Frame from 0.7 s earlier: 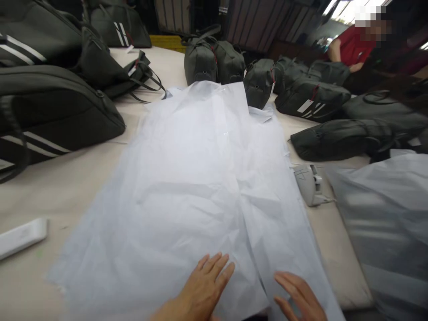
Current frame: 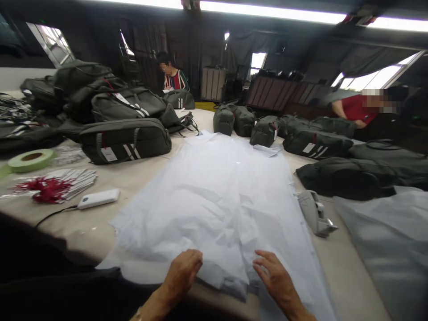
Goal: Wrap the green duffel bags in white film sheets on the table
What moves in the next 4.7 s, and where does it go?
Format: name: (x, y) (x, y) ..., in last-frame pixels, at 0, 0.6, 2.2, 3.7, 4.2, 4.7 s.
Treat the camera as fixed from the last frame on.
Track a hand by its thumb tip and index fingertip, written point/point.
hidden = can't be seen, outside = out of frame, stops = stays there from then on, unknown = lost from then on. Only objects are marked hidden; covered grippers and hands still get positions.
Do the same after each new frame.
white film sheet: (194, 212) (196, 218) (204, 211) (208, 211) stops
left hand: (197, 261)/(203, 263) (188, 243)/(190, 242) (232, 257)/(236, 230) (217, 270)/(220, 256) (216, 286)/(225, 253) (217, 287)/(225, 252)
right hand: (256, 265)/(253, 265) (230, 271)/(225, 272) (256, 265)/(251, 266) unknown

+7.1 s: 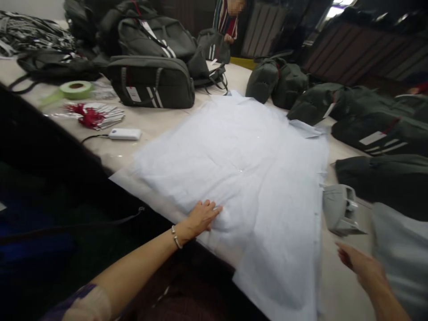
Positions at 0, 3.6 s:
green duffel bag with white stripes: (150, 83) (182, 44)
left hand: (210, 226)/(222, 208) outside/(161, 1)
right hand: (333, 234)/(335, 241) (234, 190)/(238, 187)

